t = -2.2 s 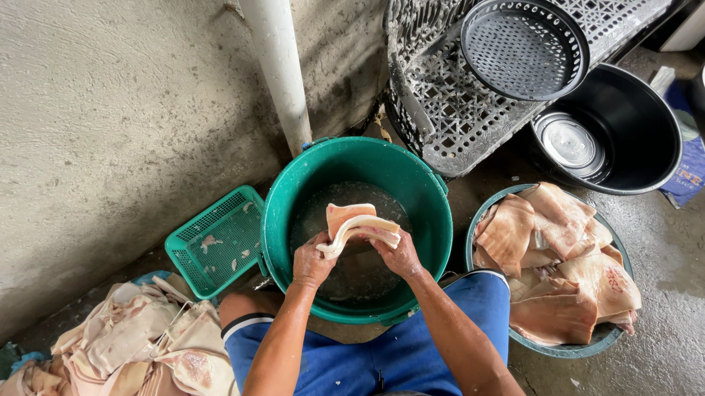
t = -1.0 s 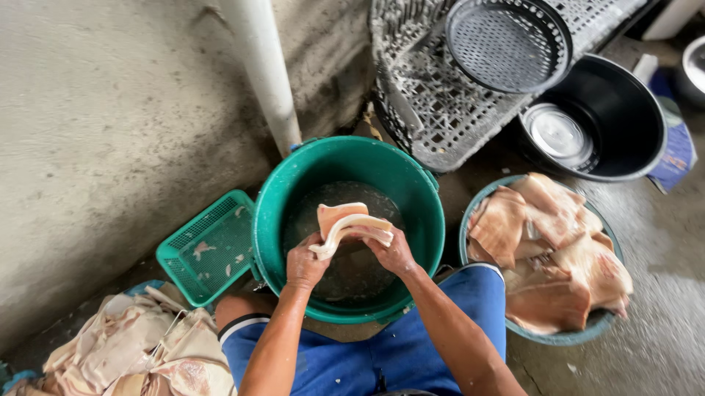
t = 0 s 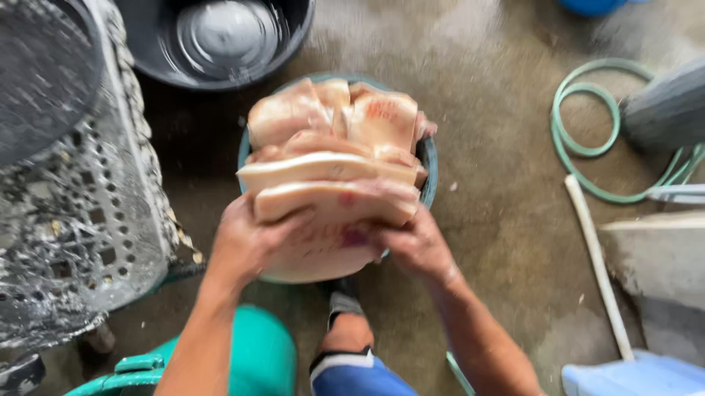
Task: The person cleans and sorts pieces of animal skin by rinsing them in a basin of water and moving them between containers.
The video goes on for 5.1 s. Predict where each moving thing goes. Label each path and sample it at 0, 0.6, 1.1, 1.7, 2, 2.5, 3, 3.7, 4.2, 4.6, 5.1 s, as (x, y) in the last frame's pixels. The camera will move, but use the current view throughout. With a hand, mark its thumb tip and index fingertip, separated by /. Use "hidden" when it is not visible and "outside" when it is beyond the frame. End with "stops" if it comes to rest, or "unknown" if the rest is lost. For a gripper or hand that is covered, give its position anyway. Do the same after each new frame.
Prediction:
stack of pig skin pieces with a dark red spot: (328, 209) (351, 224) (347, 230) (353, 256) stops
left hand: (308, 218)/(300, 193) (347, 227)/(341, 192) (340, 221)/(338, 202) (191, 361)/(170, 339) outside outside outside outside outside outside outside
right hand: (369, 236)/(360, 200) (351, 213)/(354, 190) (347, 219)/(351, 199) (186, 361)/(173, 333) outside outside/(232, 378) outside outside outside/(221, 391) outside outside

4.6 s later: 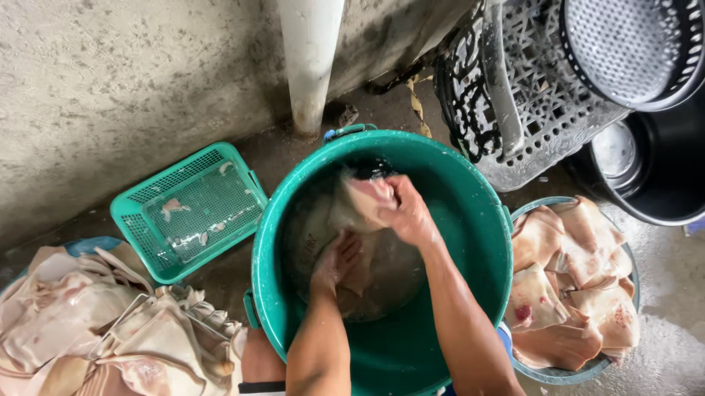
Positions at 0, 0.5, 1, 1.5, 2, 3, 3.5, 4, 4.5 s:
stack of pale pink pig skin pieces: (361, 220) (357, 244) (354, 250) (362, 232) (359, 220) (346, 236) (348, 244) (370, 229) (362, 247)
left hand: (341, 229)/(354, 230) (327, 230)/(338, 225) (334, 242)/(333, 243) (341, 238)/(329, 232) (335, 231)/(327, 229) (345, 214)/(342, 215) (356, 297)/(351, 284) (336, 223)/(334, 231) (323, 237)/(341, 246)
right hand: (382, 209)/(387, 189) (363, 235)/(366, 219) (353, 235)/(357, 221) (373, 224)/(377, 218) (382, 204)/(386, 195) (377, 236)/(390, 226) (373, 236)/(375, 234) (361, 239)/(357, 214) (359, 246)/(358, 229)

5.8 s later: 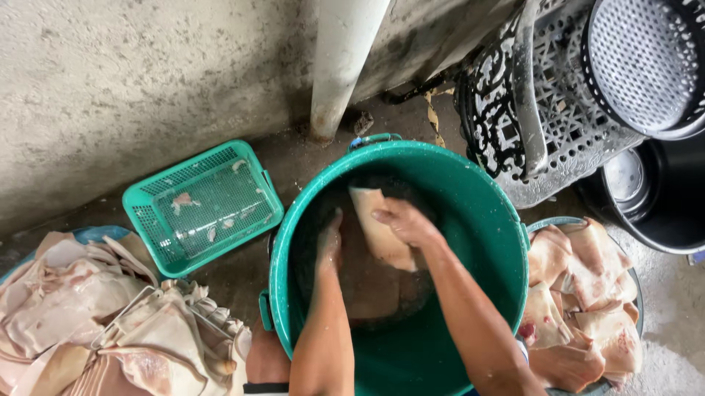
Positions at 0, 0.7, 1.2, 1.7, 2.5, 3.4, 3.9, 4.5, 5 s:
stack of pale pink pig skin pieces: (374, 251) (369, 265) (374, 251) (379, 285) (373, 279) (353, 264) (358, 249) (367, 285) (367, 286)
left hand: (337, 212)/(339, 218) (331, 233)/(335, 236) (344, 258)/(341, 261) (335, 258)/(335, 263) (347, 268)/(338, 272) (320, 242)/(326, 243) (352, 260)/(342, 250) (355, 268)/(351, 270) (340, 271)/(343, 271)
right hand: (376, 215)/(378, 210) (372, 228)/(373, 220) (396, 213)/(401, 198) (396, 258)/(378, 240) (427, 221)/(422, 216) (358, 230)/(369, 212) (356, 234)/(363, 223) (384, 291)/(370, 266) (392, 295)/(389, 274)

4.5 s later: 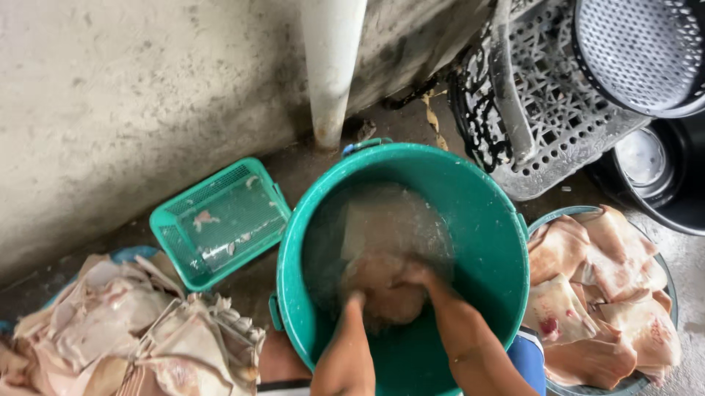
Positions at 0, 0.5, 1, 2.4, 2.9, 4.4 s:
stack of pale pink pig skin pieces: (382, 286) (383, 287) (392, 267) (425, 277) (421, 274) (419, 269)
left hand: (370, 270)/(367, 272) (355, 274)/(359, 274) (361, 257)/(378, 247) (400, 299)/(378, 283) (397, 292)/(380, 275) (395, 285)/(372, 266)
right hand: (398, 291)/(384, 267) (409, 295)/(406, 275) (395, 272)/(390, 243) (436, 300)/(444, 279) (435, 298)/(446, 277) (433, 292)/(442, 274)

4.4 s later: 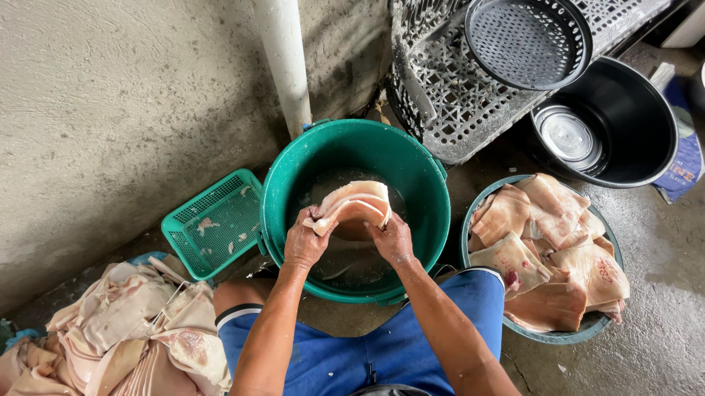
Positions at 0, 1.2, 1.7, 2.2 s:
left hand: (336, 222)/(318, 209) (331, 212)/(328, 199) (331, 225)/(322, 217) (324, 231)/(319, 222)
right hand: (365, 224)/(372, 211) (374, 221)/(379, 206) (380, 227)/(379, 209) (367, 229)/(368, 214)

